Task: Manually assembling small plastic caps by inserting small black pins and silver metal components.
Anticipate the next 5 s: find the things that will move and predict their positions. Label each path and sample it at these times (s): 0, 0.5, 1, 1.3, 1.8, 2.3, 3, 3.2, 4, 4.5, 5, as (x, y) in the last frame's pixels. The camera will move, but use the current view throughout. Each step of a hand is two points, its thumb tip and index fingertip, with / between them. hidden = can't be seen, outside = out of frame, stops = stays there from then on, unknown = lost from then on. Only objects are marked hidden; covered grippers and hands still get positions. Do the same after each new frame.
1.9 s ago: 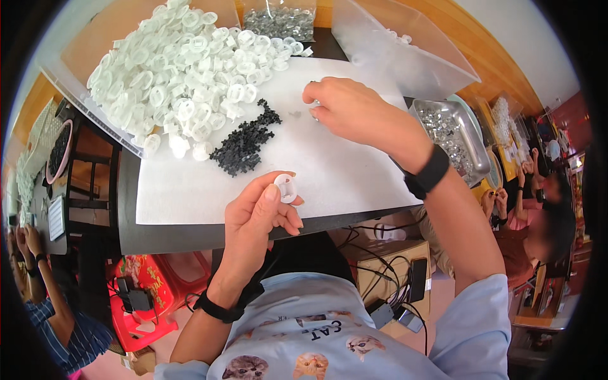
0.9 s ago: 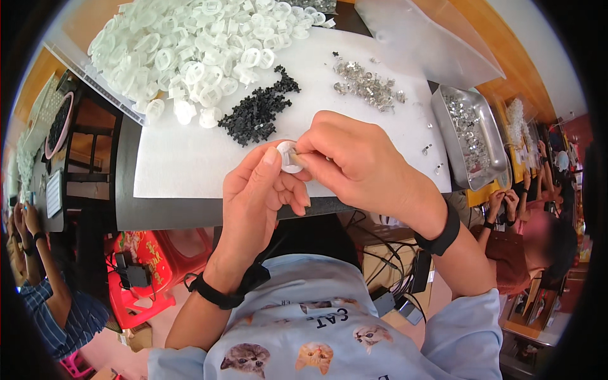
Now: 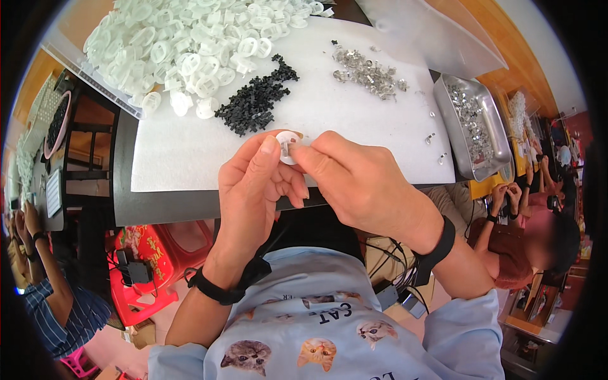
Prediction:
white round plastic cap: (288, 147) (289, 145) (290, 143) (289, 147) (285, 146) (288, 144) (291, 161) (294, 164) stops
small silver metal clip: (287, 148) (289, 146) hidden hidden hidden hidden (290, 162) (293, 165) stops
left hand: (264, 137)/(296, 136) (273, 141)/(296, 128) (279, 146)/(293, 128) (276, 148)/(290, 130) (273, 147)/(289, 126) (278, 149)/(287, 129) (268, 146)/(298, 147) (272, 149)/(302, 151) unknown
right hand: (317, 173)/(308, 156) (299, 151)/(306, 159) (296, 152)/(302, 160) (297, 156)/(300, 162) (297, 157)/(297, 159) (293, 155)/(295, 160) (328, 75)/(313, 65) (306, 78)/(288, 67) (321, 99)/(295, 91) (318, 98)/(299, 98) (318, 109)/(307, 109)

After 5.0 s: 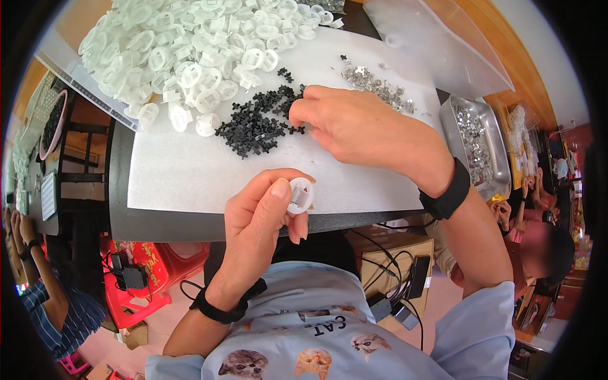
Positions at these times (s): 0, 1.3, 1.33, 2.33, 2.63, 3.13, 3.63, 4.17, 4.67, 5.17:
small silver metal clip: (298, 196) (289, 188) (289, 188) (293, 190) stops
small black pin: hidden (327, 146) (327, 146) (299, 175) (294, 175) (288, 178) (287, 177) (290, 177) hidden hidden
left hand: (277, 180)/(307, 180) (264, 170)/(300, 171) (264, 169)/(300, 170) (267, 155)/(307, 183) (270, 151)/(307, 186) (266, 149)/(299, 192) (266, 148)/(300, 191) (267, 151)/(301, 188) (266, 148)/(299, 192) (271, 154)/(303, 188)
right hand: (324, 130)/(312, 129) (342, 143)/(335, 143) (344, 144)/(337, 144) (311, 169)/(311, 176) (303, 170)/(305, 178) (302, 173)/(311, 176) (306, 177)/(315, 176) (308, 180)/(313, 176) (310, 184)/(312, 179) (296, 181)/(305, 169)

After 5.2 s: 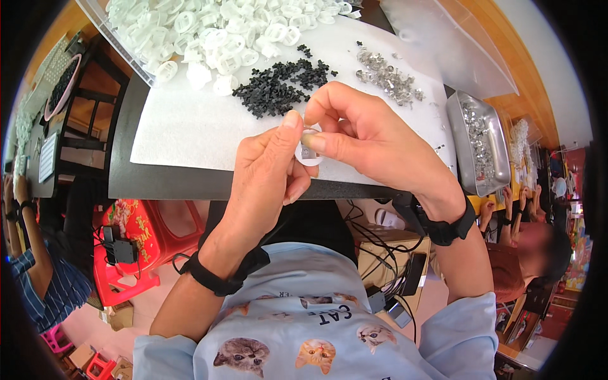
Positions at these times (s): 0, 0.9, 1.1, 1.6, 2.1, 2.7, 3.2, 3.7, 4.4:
white round plastic cap: (309, 148) (312, 148) (311, 147) (310, 143) (304, 136) (303, 136) (306, 137) (311, 134) (316, 131)
small silver metal clip: (308, 152) (314, 145) hidden hidden hidden hidden (306, 139) (314, 137) hidden
small black pin: hidden (307, 145) (306, 143) (308, 138) (301, 136) (301, 135) (303, 132) (308, 131) (311, 129)
left hand: (289, 112)/(316, 151) (291, 123)/(322, 134) (292, 125)/(322, 136) (291, 124)/(319, 132) (287, 116)/(318, 120) (284, 115)/(314, 119) (283, 115)/(309, 118) (301, 135)/(318, 123) (303, 137)/(318, 119)
right hand: (311, 139)/(320, 130) (319, 156)/(325, 147) (319, 153)/(326, 152) (316, 145)/(324, 137) (318, 140)/(323, 137) (317, 137)/(318, 138) (316, 130)/(329, 142) (323, 131)/(335, 143) (324, 132)/(334, 136)

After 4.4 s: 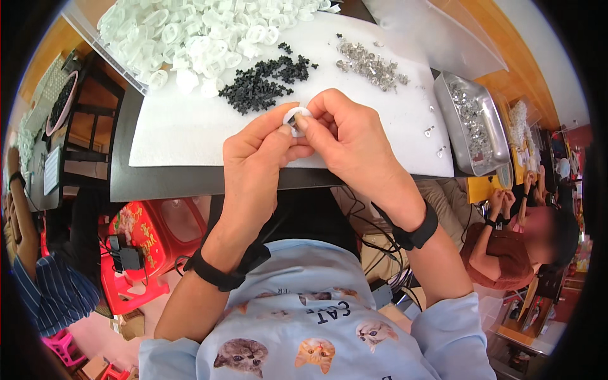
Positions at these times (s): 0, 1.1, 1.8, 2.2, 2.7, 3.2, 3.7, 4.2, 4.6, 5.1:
white round plastic cap: (297, 122) (421, 3) hidden hidden hidden hidden hidden hidden hidden hidden
white round plastic cap: hidden hidden (273, 29) (286, 76) (297, 137) stops
left hand: (286, 128)/(299, 110) (291, 135)/(300, 116) (302, 142)/(314, 129) (266, 116)/(285, 102) (278, 126)/(305, 125) unknown
right hand: (305, 122)/(316, 125) (425, 13)/(423, 19) (286, 38)/(288, 37) (297, 72)/(304, 74) (356, 82)/(348, 80) (324, 72)/(323, 71) (366, 70)/(357, 68) (369, 74)/(360, 74) (360, 87)/(360, 88) (362, 84)/(364, 85)

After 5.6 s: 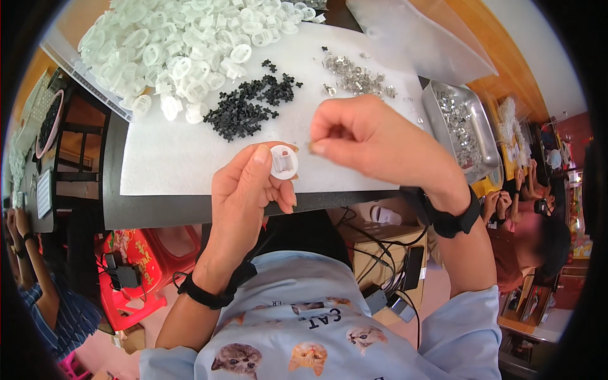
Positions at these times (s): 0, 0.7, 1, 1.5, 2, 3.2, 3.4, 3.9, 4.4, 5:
small silver metal clip: (311, 147) (281, 160) (279, 161) hidden hidden (276, 162) (278, 164) (279, 168) (283, 172) (279, 167)
right hand: (328, 142)/(332, 144) (318, 183)/(292, 163) (317, 181)/(292, 162) (291, 163)/(298, 168) (287, 159)/(293, 164) (293, 168)/(294, 170) (289, 165)/(296, 162) (311, 140)/(315, 138) (287, 119)/(290, 113) (319, 125)/(312, 119)

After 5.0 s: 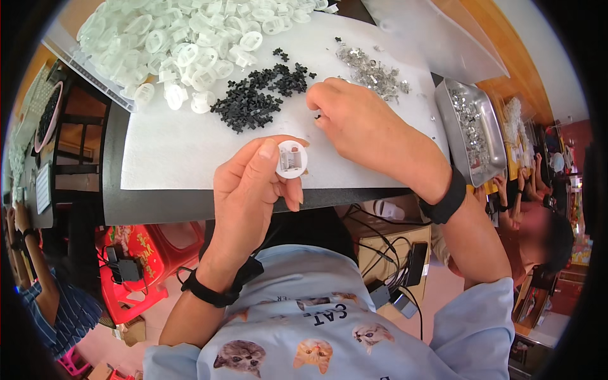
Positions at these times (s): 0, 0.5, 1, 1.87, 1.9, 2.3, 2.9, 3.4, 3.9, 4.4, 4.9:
white round plastic cap: (291, 160) (289, 156) (285, 156) (285, 157) (285, 157) (291, 164) (288, 160) (293, 161) (292, 158) (285, 156) (276, 152)
small black pin: (317, 117) (317, 118) (316, 120) hidden hidden hidden (282, 157) (289, 158) (289, 154) (278, 155) (269, 152)
left hand: (266, 141)/(304, 145) (263, 136)/(300, 144) (255, 128)/(293, 142) (260, 116)/(289, 159) (260, 116)/(289, 158) (270, 123)/(294, 157) (264, 129)/(302, 151) (274, 134)/(303, 154) (272, 134)/(299, 155) (261, 127)/(296, 148) (247, 124)/(290, 143)
right hand: (330, 117)/(323, 111) (329, 116)/(329, 118) (327, 114)/(329, 114) (294, 146)/(294, 141) (293, 146)/(293, 142) (290, 149)/(300, 131) (298, 162)/(296, 156) (306, 165)/(313, 160) (304, 160)/(315, 158) (291, 152)/(292, 154) (269, 141)/(283, 156)

